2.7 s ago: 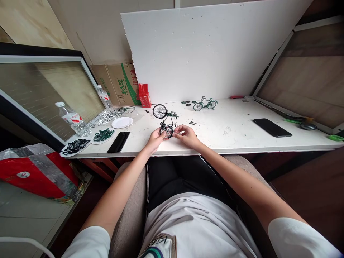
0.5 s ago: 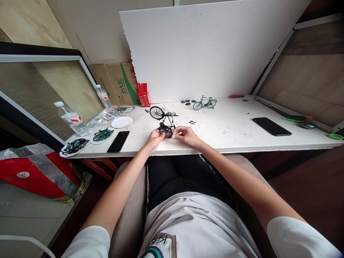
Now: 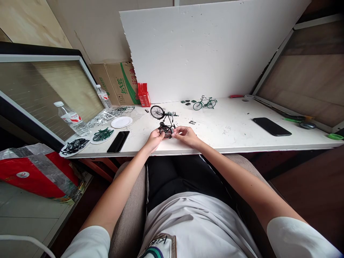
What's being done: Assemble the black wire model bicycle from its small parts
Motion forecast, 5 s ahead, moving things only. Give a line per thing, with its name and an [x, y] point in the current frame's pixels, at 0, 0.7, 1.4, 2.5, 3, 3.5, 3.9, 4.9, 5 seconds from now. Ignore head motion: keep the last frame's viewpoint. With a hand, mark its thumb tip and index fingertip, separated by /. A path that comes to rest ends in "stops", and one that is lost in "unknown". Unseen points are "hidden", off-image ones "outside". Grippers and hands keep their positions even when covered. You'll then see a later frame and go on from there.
right hand: [172, 135]/[174, 133] [173, 133]/[174, 133] [174, 132]/[173, 132] [174, 131]/[174, 132] [174, 131]/[174, 132] [174, 130]/[174, 132] stops

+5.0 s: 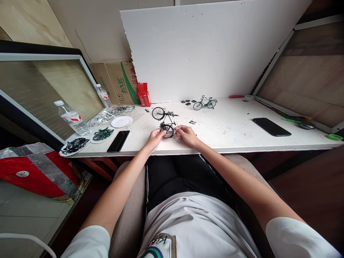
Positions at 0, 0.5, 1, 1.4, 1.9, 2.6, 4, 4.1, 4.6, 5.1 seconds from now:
right hand: [175, 127]/[175, 132] [175, 128]/[175, 133] [174, 129]/[174, 132] [175, 128]/[175, 133] [174, 129]/[175, 134] [179, 123]/[178, 126] [200, 124]/[200, 126] [200, 124]/[200, 126] [197, 122]/[196, 125] [173, 132]/[174, 133]

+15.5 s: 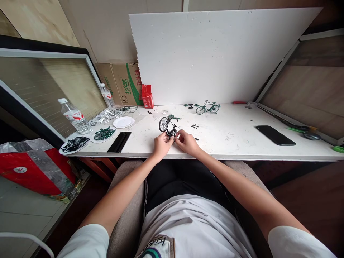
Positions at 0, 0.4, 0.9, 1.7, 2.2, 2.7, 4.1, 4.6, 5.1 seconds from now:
black wire model bicycle: [168, 127] [169, 127] [169, 127] [170, 128] [150, 123] stops
small black forked wire part: [195, 127] [195, 127] [195, 127] [195, 127] [195, 127] hidden [190, 121] [174, 123] [169, 130]
left hand: [175, 137]/[172, 137] [175, 137]/[172, 138] [174, 137]/[172, 136] [174, 137]/[173, 136] [160, 126]/[158, 128] [158, 127]/[156, 128] [160, 127]/[158, 128] [161, 128]/[158, 128] [159, 125]/[159, 128]
right hand: [175, 138]/[176, 138] [175, 139]/[176, 139] [175, 140]/[175, 138] [175, 140]/[175, 138] [177, 139]/[177, 139] [184, 129]/[184, 128] [189, 120]/[189, 122] [174, 122]/[174, 123] [169, 132]/[170, 134]

